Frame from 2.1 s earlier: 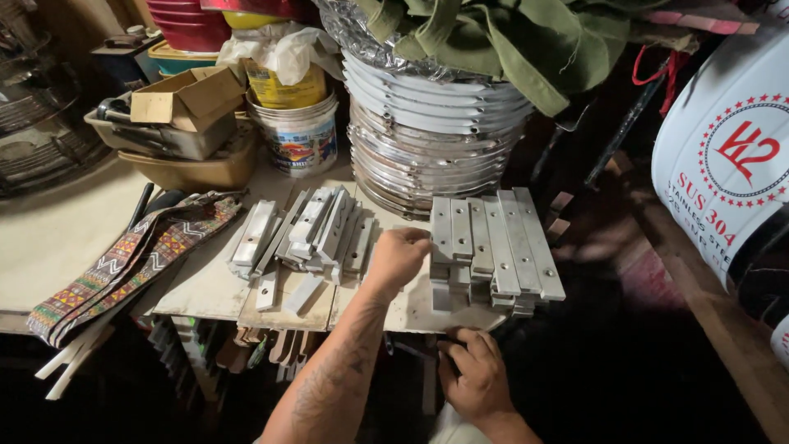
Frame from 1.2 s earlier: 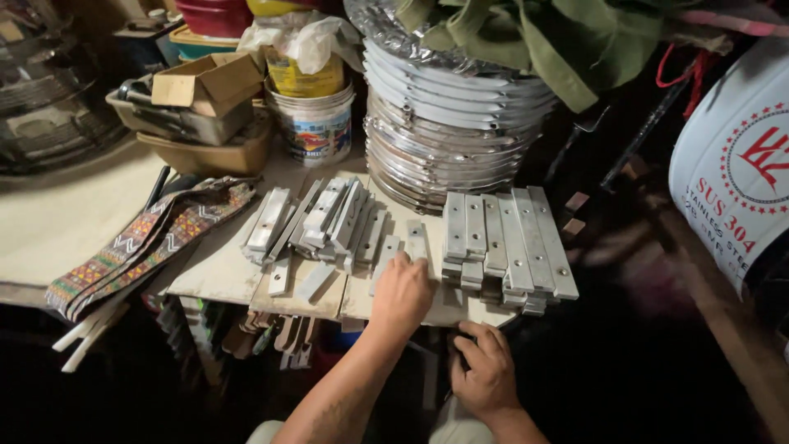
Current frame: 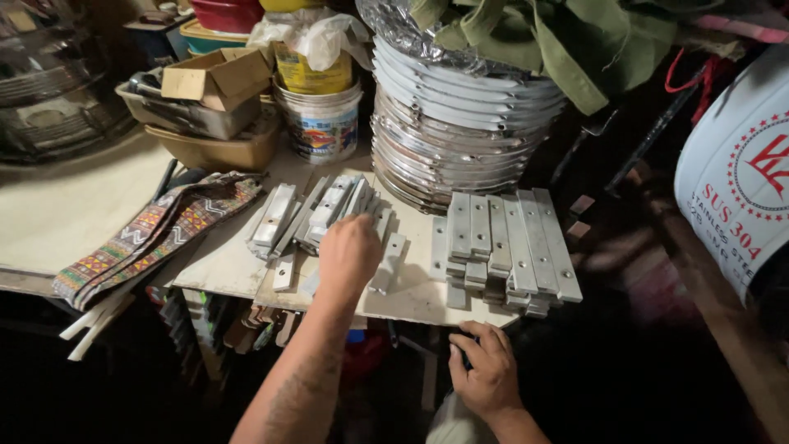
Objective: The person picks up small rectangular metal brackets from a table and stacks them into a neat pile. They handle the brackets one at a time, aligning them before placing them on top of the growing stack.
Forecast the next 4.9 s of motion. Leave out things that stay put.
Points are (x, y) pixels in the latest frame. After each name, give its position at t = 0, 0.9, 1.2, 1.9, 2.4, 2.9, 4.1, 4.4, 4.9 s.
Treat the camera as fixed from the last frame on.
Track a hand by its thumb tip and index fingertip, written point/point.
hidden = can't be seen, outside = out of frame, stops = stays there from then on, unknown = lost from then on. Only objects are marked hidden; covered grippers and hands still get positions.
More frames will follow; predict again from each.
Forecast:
metal bracket with holes: (330, 203) (331, 203) (347, 214) (438, 239) (440, 247) (440, 247) (440, 247) hidden hidden
metal bracket with holes: hidden hidden hidden (330, 203) (330, 203) (336, 195) (424, 229) (434, 234) (438, 239)
left hand: (356, 230)/(369, 244) (351, 238)/(338, 238) (360, 242)/(350, 233) (429, 265)/(431, 276) (375, 239)/(380, 224) (356, 239)/(344, 242) (418, 255)/(414, 257) (429, 257)/(423, 258) (427, 262)/(426, 248)

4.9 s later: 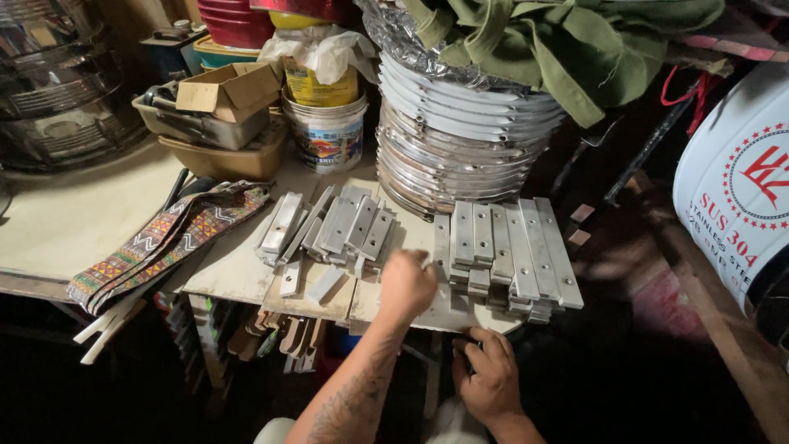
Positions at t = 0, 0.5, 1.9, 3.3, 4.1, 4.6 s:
metal bracket with holes: (309, 222) (316, 213) (441, 244) hidden hidden hidden
metal bracket with holes: (282, 222) (282, 222) (282, 222) (282, 222) (289, 206) (287, 217)
left hand: (430, 269)/(429, 255) (334, 251)/(334, 247) (380, 260)/(392, 238) (429, 258)/(429, 255) (295, 238)/(295, 234) (284, 254)/(283, 256)

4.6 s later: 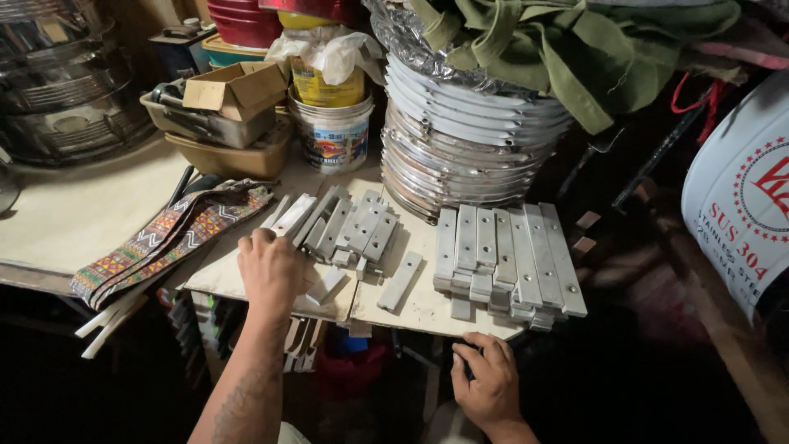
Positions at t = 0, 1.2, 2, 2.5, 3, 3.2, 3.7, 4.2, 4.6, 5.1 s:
metal bracket with holes: (399, 282) (399, 282) (399, 282) (399, 282) (399, 282) (399, 282) (408, 274) (415, 267) (413, 274) (408, 276)
metal bracket with holes: (291, 217) (447, 236) (445, 245) (445, 245) (445, 245) (445, 245) hidden hidden hidden hidden
metal bracket with holes: hidden hidden hidden (306, 222) (331, 207) (407, 216) (447, 229) (449, 236) stops
left hand: (287, 253)/(285, 255) (458, 292)/(447, 266) (340, 256)/(340, 235) (327, 254)/(317, 245) (345, 238)/(350, 210) (390, 233)/(408, 216) (447, 265)/(447, 269) (407, 276)/(409, 256) (406, 298)/(409, 281) (410, 299)/(407, 289)

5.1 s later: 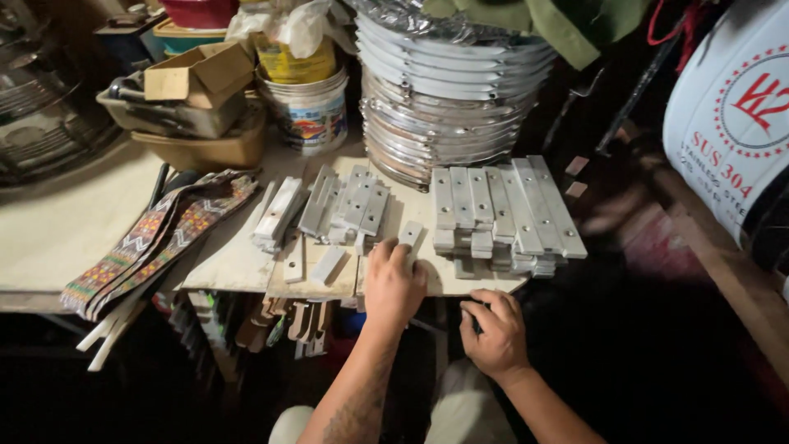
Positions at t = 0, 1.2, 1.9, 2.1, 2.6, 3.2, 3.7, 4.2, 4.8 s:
metal bracket with holes: (408, 241) hidden (389, 211) stops
metal bracket with holes: hidden hidden hidden (358, 189) (369, 198) (397, 227) (398, 218) (437, 219) (437, 219)
left hand: (412, 264)/(408, 255) (372, 208)/(366, 206) (340, 205)/(324, 203) (362, 237)/(357, 245) (340, 236)/(335, 231) (435, 274)/(420, 253) (427, 266)/(424, 241) (353, 208)/(359, 202) (378, 222)/(379, 232)

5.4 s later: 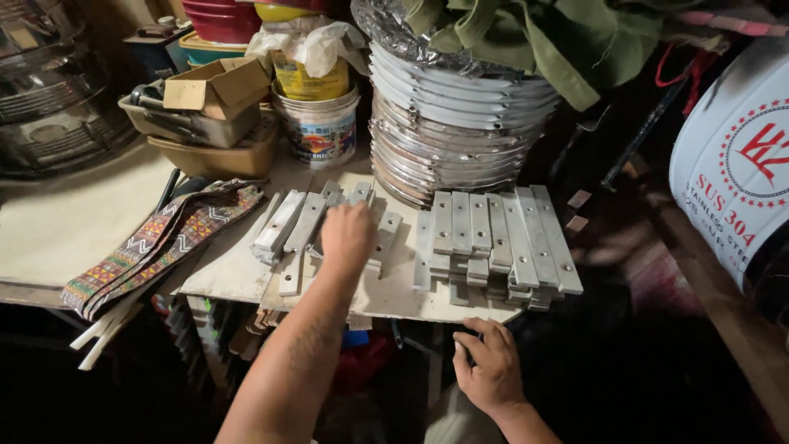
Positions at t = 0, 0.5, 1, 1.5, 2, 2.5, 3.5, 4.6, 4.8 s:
metal bracket with holes: (383, 239) (383, 239) (383, 239) (383, 239) (383, 239) (383, 239) (383, 239) (399, 233) (399, 233)
metal bracket with holes: (359, 195) (365, 200) (352, 202) (415, 222) (418, 231) (423, 237) (423, 237) hidden hidden
metal bracket with holes: hidden hidden hidden (357, 221) (357, 221) (363, 206) (389, 213) (421, 235) (421, 235)
left hand: (358, 217)/(363, 226) (354, 221)/(357, 228) (359, 246)/(354, 239) (408, 248)/(405, 251) (419, 260)/(410, 260) (358, 245)/(371, 236) (382, 239)/(376, 231) (386, 261)/(389, 263) (388, 246)/(389, 259)

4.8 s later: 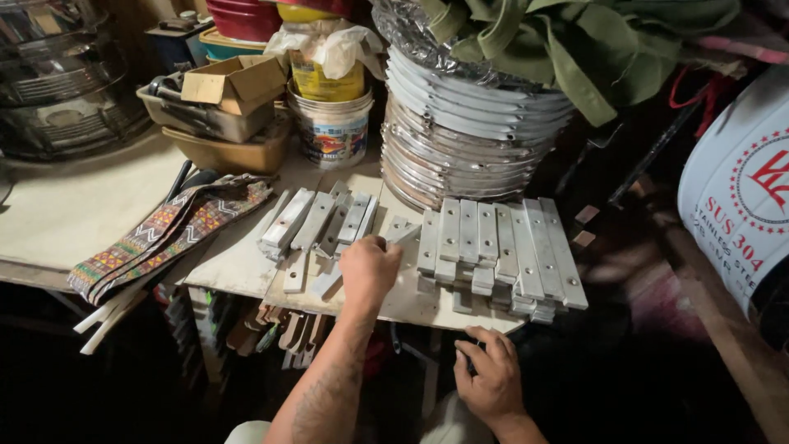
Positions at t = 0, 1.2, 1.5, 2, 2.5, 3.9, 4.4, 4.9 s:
metal bracket with holes: (407, 237) (428, 237) (428, 237) hidden hidden hidden hidden hidden
metal bracket with holes: (396, 231) (397, 228) (398, 219) (431, 227) (429, 234) hidden hidden hidden
metal bracket with holes: (366, 220) (366, 220) (366, 220) (366, 220) (370, 210) (426, 224) (430, 232) (431, 233)
left hand: (395, 250)/(394, 262) (380, 252)/(387, 251) (400, 242)/(393, 247) (424, 242)/(422, 235) (367, 239)/(367, 241) (424, 245)/(427, 252) (417, 265)/(422, 234) (361, 233)/(358, 235)

